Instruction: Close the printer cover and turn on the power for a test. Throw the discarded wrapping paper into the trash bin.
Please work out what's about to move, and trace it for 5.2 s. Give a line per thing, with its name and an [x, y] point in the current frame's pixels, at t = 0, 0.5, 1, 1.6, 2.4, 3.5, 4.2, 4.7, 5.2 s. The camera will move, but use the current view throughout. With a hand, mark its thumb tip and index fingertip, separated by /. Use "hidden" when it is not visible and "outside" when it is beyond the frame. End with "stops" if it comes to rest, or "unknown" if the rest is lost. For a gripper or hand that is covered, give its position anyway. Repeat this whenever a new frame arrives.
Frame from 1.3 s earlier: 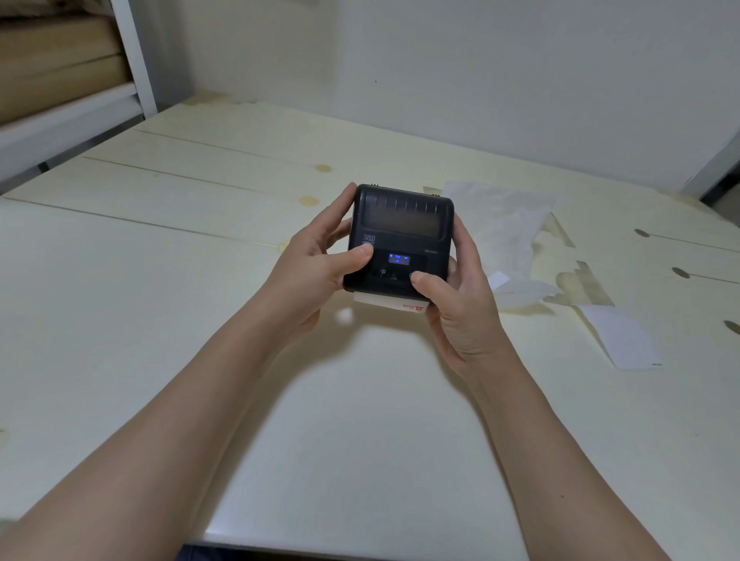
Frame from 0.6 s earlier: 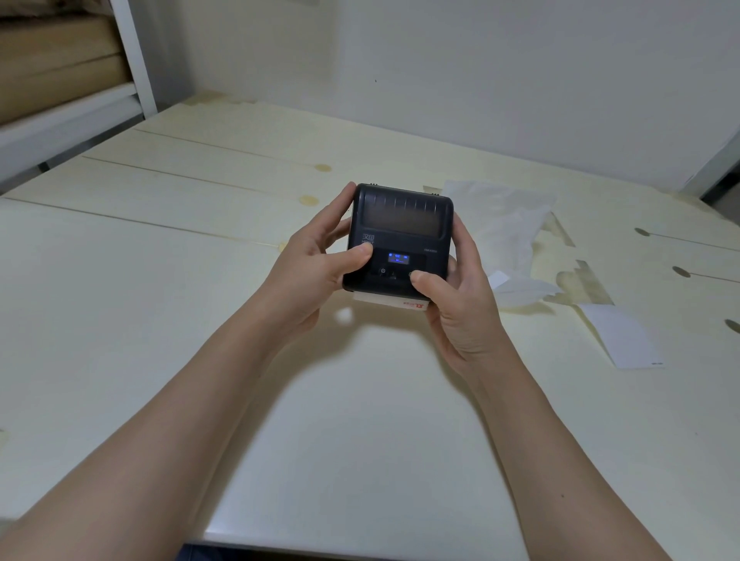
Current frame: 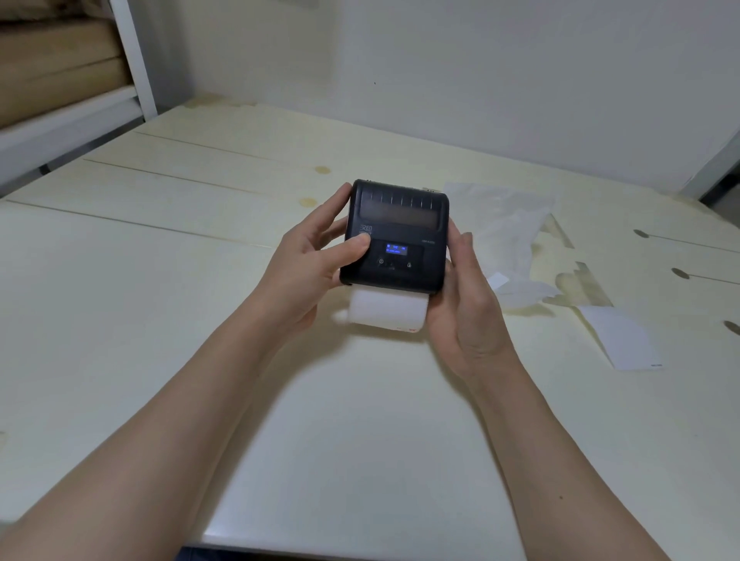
black portable printer: [395, 236] [394, 219] [391, 219] [359, 244] [361, 250] [361, 250] [361, 250] [361, 250] hidden
translucent white wrapping paper: [502, 243] [502, 243] [502, 243] [502, 243] [502, 243] [529, 282] [649, 418] outside outside
small white paper slip: [621, 339] [621, 339] [621, 339] [621, 339] hidden [550, 311] [702, 459] outside hidden
left hand: [369, 238]/[354, 184] [358, 215]/[345, 182] [357, 215]/[341, 184] [342, 238]/[325, 204] [497, 292]/[488, 249] [504, 277]/[461, 232] [698, 332]/[554, 249] outside outside
right hand: [443, 231]/[410, 216] [462, 229]/[418, 212] [460, 225]/[416, 208] [395, 288]/[414, 256] [590, 313]/[617, 301] [558, 303]/[616, 286] [704, 477]/[702, 456] outside outside

